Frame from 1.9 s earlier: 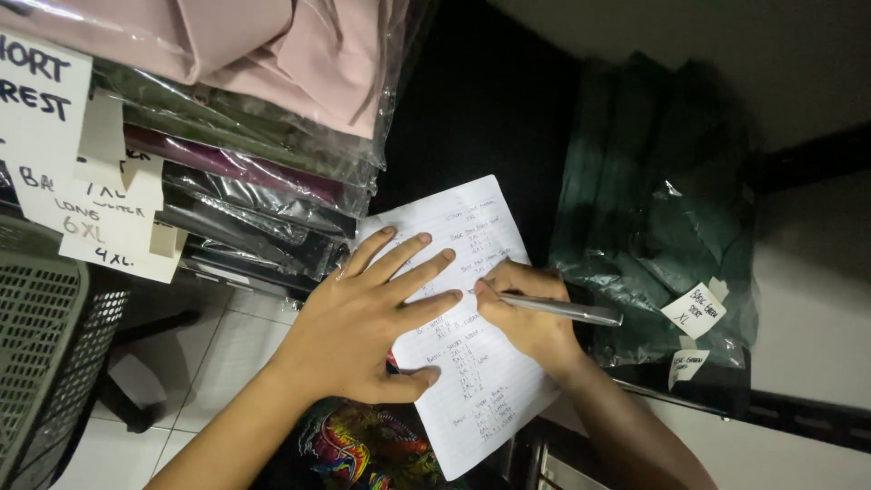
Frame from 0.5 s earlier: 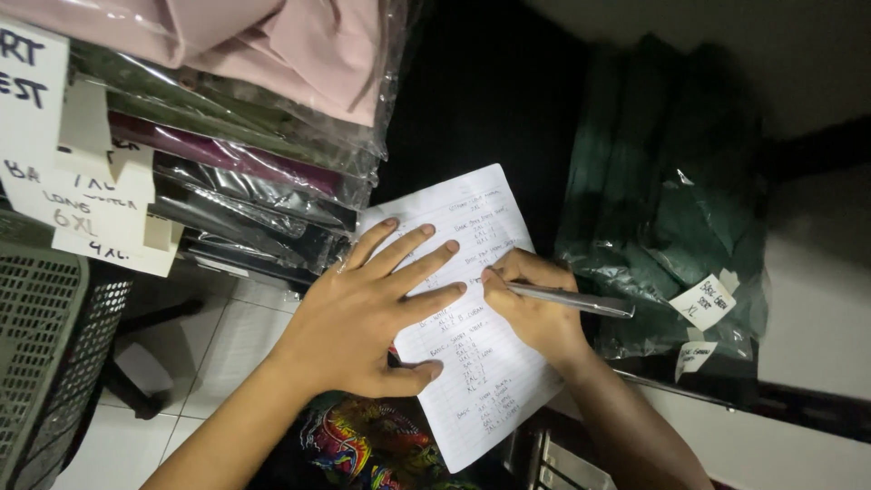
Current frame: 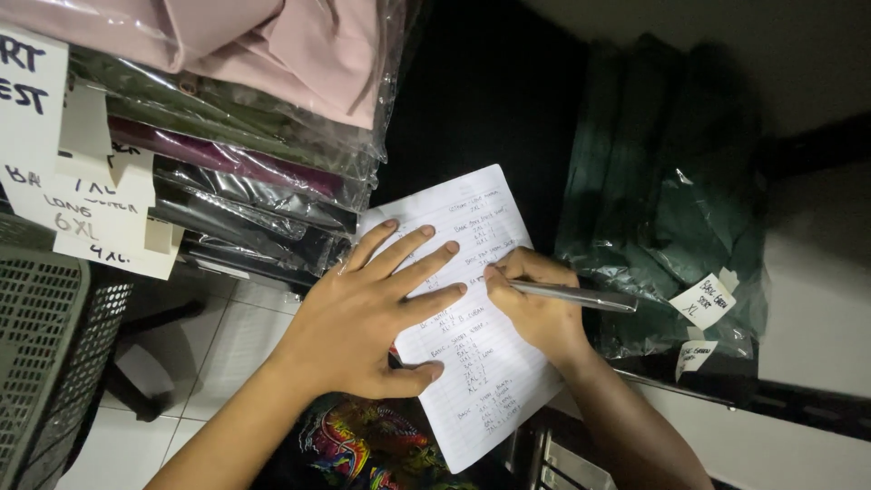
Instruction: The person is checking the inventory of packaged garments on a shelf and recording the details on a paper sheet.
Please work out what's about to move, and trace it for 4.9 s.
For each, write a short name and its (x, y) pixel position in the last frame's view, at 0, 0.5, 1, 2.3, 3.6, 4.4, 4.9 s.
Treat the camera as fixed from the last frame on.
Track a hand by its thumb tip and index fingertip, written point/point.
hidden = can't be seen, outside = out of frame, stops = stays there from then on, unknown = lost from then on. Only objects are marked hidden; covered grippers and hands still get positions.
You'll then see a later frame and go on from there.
silver pen: (566, 293) (570, 292) (579, 297) (586, 289) (578, 284) (574, 293) (572, 294)
left hand: (445, 371)/(464, 295) (446, 369)/(464, 296) (446, 371)/(466, 294) (449, 371)/(467, 295) (465, 356)/(477, 292) stops
right hand: (489, 274)/(502, 295) (490, 271)/(506, 296) (499, 272)/(506, 293) (505, 265)/(512, 287) (502, 272)/(524, 292) stops

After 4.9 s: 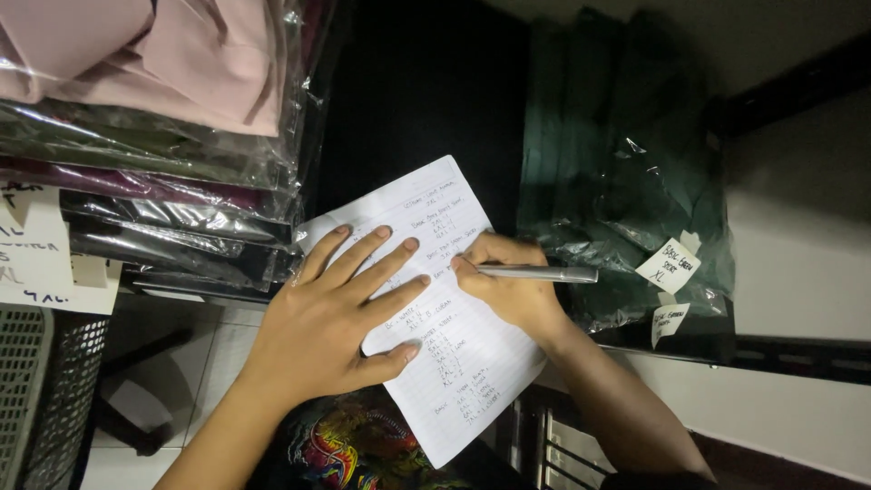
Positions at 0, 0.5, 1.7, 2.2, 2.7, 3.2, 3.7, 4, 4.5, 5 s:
right hand: (455, 263)/(482, 280) (456, 261)/(480, 278) (466, 254)/(482, 273) (460, 259)/(486, 278) (459, 256)/(486, 274) (462, 255)/(475, 271) (462, 254)/(476, 269) (464, 251)/(478, 267) (462, 253)/(482, 272) (475, 249)/(485, 269)

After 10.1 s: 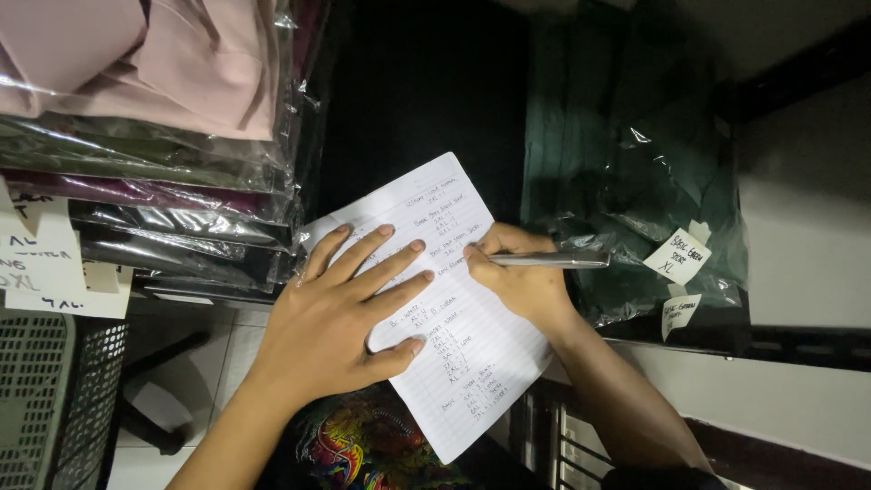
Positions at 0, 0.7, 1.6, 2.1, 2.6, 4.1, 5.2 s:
right hand: (467, 252)/(493, 271) (473, 247)/(492, 267) (475, 257)/(484, 252) (477, 249)/(503, 269) (474, 247)/(501, 268) (477, 247)/(501, 269) (484, 241)/(504, 267)

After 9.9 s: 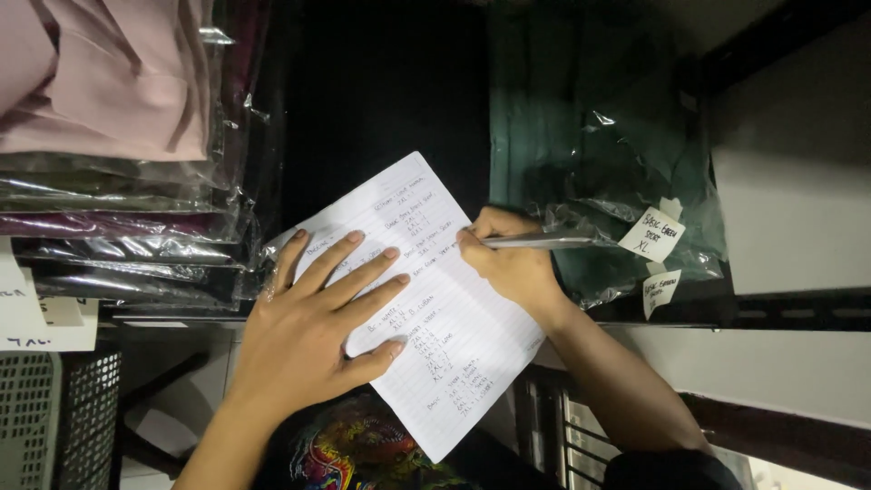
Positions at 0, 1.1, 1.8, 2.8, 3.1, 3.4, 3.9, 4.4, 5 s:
silver pen: (528, 241) (534, 240) (564, 265) (532, 290) (518, 291) (527, 277) (513, 275) (503, 276) (506, 272)
left hand: (406, 338)/(404, 280) (384, 339)/(414, 293) (356, 354)/(409, 296) (352, 336)/(409, 297) (350, 316)/(407, 298) (344, 317)/(408, 296) (351, 315)/(410, 293) (336, 312)/(407, 292) (334, 318)/(405, 292)
right hand: (458, 234)/(483, 257) (490, 223)/(471, 249) (517, 246)/(514, 269) (464, 273)/(471, 270) (452, 277)/(450, 276) (457, 271)/(457, 269) (445, 267)/(459, 283) (439, 263)/(465, 286) (441, 260)/(467, 283)

